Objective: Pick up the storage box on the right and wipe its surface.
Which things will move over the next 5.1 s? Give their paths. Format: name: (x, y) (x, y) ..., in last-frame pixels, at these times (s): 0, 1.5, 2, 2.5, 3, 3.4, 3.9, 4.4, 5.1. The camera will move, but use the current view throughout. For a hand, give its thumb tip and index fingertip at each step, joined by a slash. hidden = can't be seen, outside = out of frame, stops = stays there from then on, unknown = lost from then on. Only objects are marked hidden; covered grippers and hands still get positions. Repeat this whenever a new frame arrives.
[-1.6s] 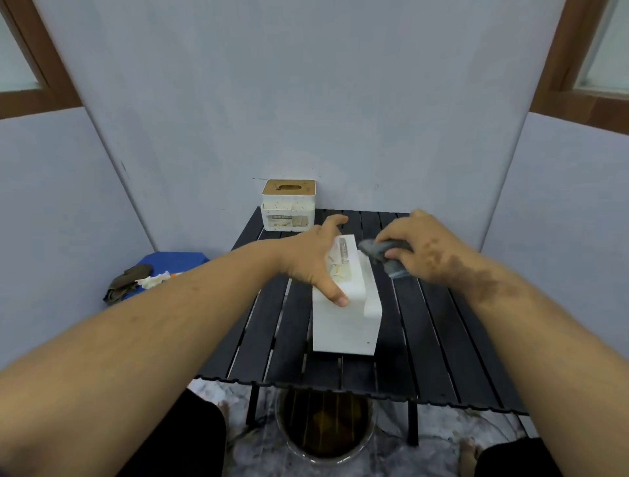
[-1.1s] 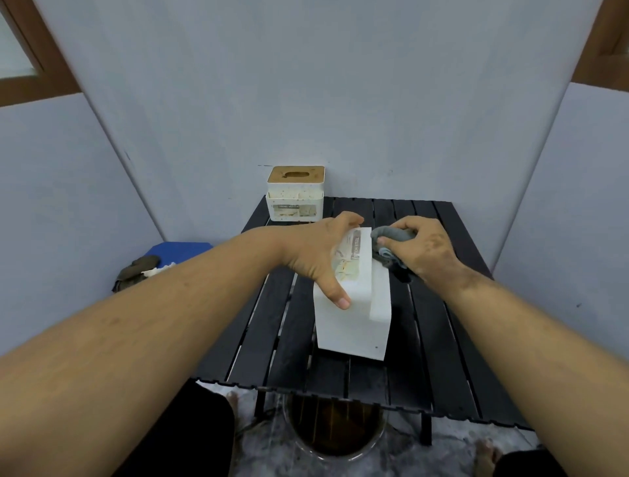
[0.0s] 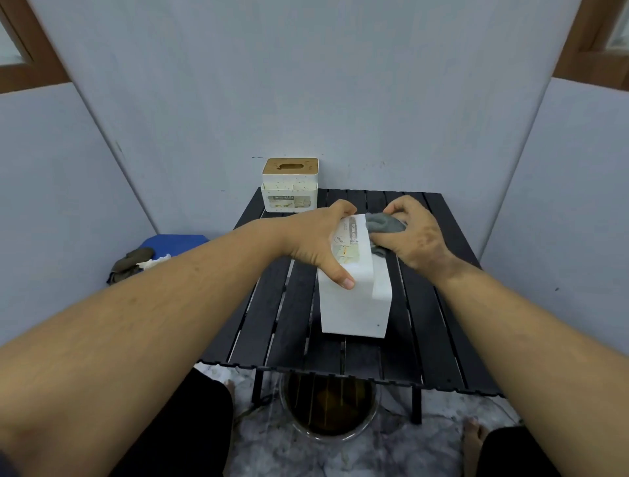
white storage box with wooden lid: (355, 281) (353, 284) (349, 284) (356, 287) (357, 286) (354, 288) (366, 240) (387, 258) (365, 272)
grey cleaning cloth: (384, 229) (395, 259) (388, 266) (409, 272) (426, 261) (425, 285) (489, 240) (455, 222) (408, 230)
left hand: (352, 286)/(354, 213) (351, 287)/(354, 213) (351, 292)/(353, 215) (352, 293)/(359, 217) (355, 286)/(370, 223) (311, 257)/(371, 253) (314, 239)/(345, 196) (337, 296)/(356, 235) (328, 307)/(339, 246)
right hand: (367, 239)/(384, 219) (382, 271)/(385, 249) (371, 281)/(372, 261) (400, 283)/(403, 264) (420, 264)/(433, 255) (415, 282)/(427, 261) (483, 233)/(510, 208) (441, 234)/(453, 198) (398, 243)/(402, 208)

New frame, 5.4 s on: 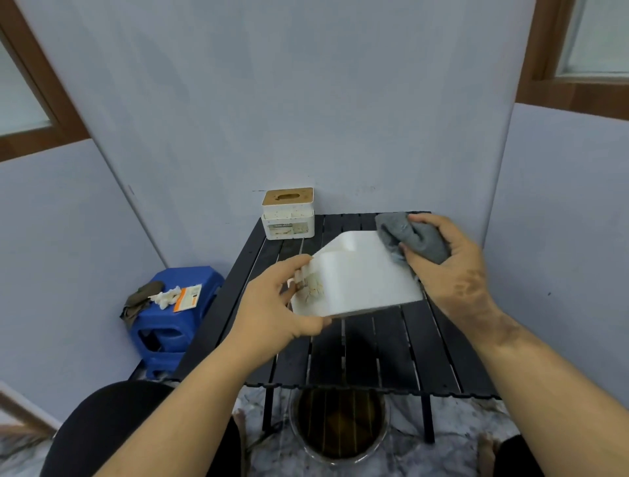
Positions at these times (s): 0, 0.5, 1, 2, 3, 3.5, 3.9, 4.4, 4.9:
white storage box with wooden lid: (358, 275) (364, 278) (324, 256) (313, 256) (339, 274) (317, 255) (316, 267) (324, 238) (337, 245)
grey cleaning cloth: (411, 239) (428, 225) (367, 262) (364, 257) (426, 220) (380, 250) (398, 243) (403, 248) (395, 251)
left hand: (323, 325)/(315, 262) (325, 308)/(316, 287) (315, 279)/(315, 271) (297, 277)/(290, 252) (314, 307)/(345, 302) (293, 314)/(323, 298) (291, 313)/(322, 300) (281, 256)/(287, 234) (323, 252)/(311, 221)
right hand: (401, 247)/(409, 221) (416, 235)/(423, 208) (355, 279)/(363, 248) (348, 269)/(361, 237) (409, 218)/(421, 198) (358, 264)/(371, 235) (380, 247)/(390, 224) (396, 240)/(399, 220) (379, 252)/(392, 227)

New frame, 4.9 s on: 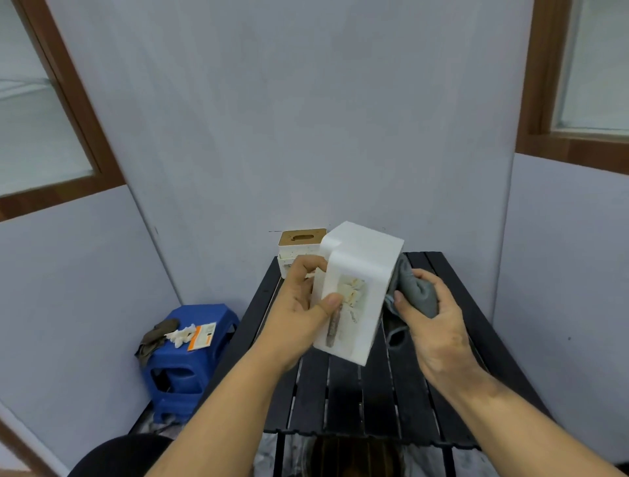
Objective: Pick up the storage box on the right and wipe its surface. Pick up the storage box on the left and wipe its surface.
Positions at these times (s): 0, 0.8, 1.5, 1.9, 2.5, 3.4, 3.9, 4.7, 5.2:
white storage box with wooden lid: (356, 290) (324, 285) (315, 287) (338, 285) (355, 339) (359, 329) (378, 253) stops
speckled white storage box with wooden lid: (300, 248) (300, 248) (300, 248) (300, 248) (300, 248) (300, 248) (300, 248) (300, 248) (291, 217)
grey cleaning cloth: (410, 296) (386, 300) (386, 297) (412, 297) (415, 311) (404, 335) (414, 248) (411, 243) (353, 234)
left hand: (342, 297)/(332, 268) (311, 294)/(286, 253) (306, 287)/(286, 256) (336, 277)/(306, 238) (362, 376)/(378, 318) (337, 359)/(329, 305) (369, 274)/(353, 239) (374, 263)/(359, 235) (315, 254)/(303, 239)
right hand: (395, 297)/(406, 273) (373, 317)/(376, 289) (375, 310)/(379, 282) (410, 291)/(411, 273) (406, 320)/(409, 305) (377, 367)/(395, 316) (396, 273)/(407, 234) (401, 263)/(406, 235) (354, 244)/(346, 222)

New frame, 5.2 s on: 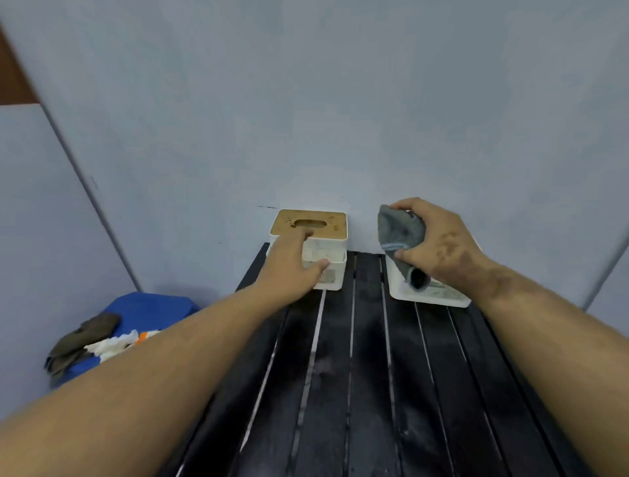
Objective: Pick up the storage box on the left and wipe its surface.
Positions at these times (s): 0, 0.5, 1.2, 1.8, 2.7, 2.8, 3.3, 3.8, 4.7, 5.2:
speckled white storage box with wooden lid: (310, 248) (306, 249) (408, 418) outside outside outside outside outside outside outside
grey cleaning cloth: (401, 237) (339, 249) outside outside outside outside (372, 460) (371, 460) outside outside
left hand: (329, 261)/(312, 230) (285, 267)/(275, 231) outside/(343, 413) outside outside outside outside outside outside outside
right hand: (400, 255)/(393, 215) (325, 274)/(338, 235) outside/(532, 415) outside outside outside outside/(349, 459) outside/(343, 458) outside outside

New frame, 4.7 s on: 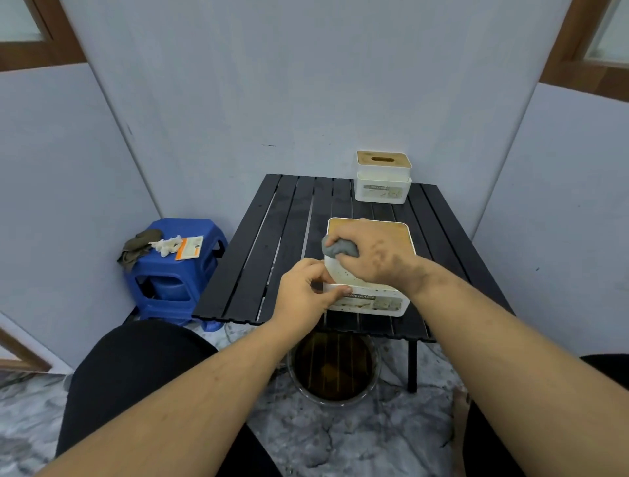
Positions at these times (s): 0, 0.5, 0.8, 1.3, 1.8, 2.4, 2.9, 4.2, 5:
speckled white storage box with wooden lid: (370, 268) (366, 266) (365, 274) (366, 267) (365, 270) (368, 268) (366, 258) (358, 238) (359, 233)
grey cleaning cloth: (339, 248) (382, 250) (332, 228) (401, 235) (337, 251) (427, 266) (426, 264) (390, 209) (381, 203)
left hand: (351, 287)/(332, 290) (347, 288)/(326, 290) (344, 289)/(323, 291) (345, 288)/(323, 290) (346, 289)/(323, 291) (342, 290)/(327, 288) (335, 248)/(329, 243) (353, 239)/(346, 202) (354, 238)/(350, 203)
right hand: (342, 254)/(328, 250) (386, 264)/(371, 256) (336, 232)/(324, 231) (400, 241)/(392, 231) (342, 254)/(330, 254) (425, 273)/(415, 257) (422, 266)/(415, 249) (378, 228)/(376, 198) (365, 222)/(378, 195)

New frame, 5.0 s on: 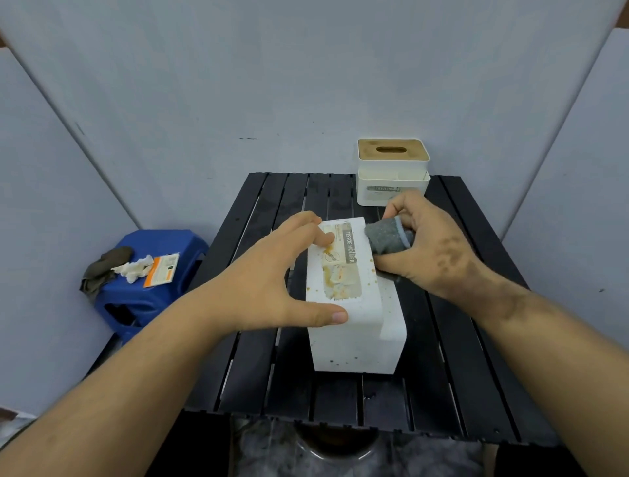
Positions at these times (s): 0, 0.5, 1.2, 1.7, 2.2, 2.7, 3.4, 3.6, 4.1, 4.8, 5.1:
speckled white storage box with wooden lid: (354, 298) (353, 302) (353, 306) (352, 307) (352, 311) (359, 308) (365, 309) stops
grey cleaning cloth: (389, 237) (402, 249) (401, 256) (423, 280) (416, 314) (413, 300) (432, 312) (417, 296) (418, 292) (419, 282) (474, 275)
left hand: (345, 317)/(341, 243) (343, 319)/(339, 243) (340, 321)/(337, 245) (341, 327)/(335, 246) (350, 333)/(344, 247) (366, 325)/(342, 249) (371, 329)/(343, 254) (374, 325)/(344, 253) (378, 328)/(348, 251) (374, 328)/(346, 243) (367, 331)/(343, 234)
right hand: (366, 265)/(385, 225) (392, 274)/(406, 229) (388, 283)/(403, 228) (425, 306)/(429, 246) (404, 340)/(419, 284) (395, 330)/(415, 281) (417, 342)/(435, 283) (398, 326)/(425, 281) (404, 319)/(421, 280) (417, 311)/(431, 276) (471, 297)/(485, 251)

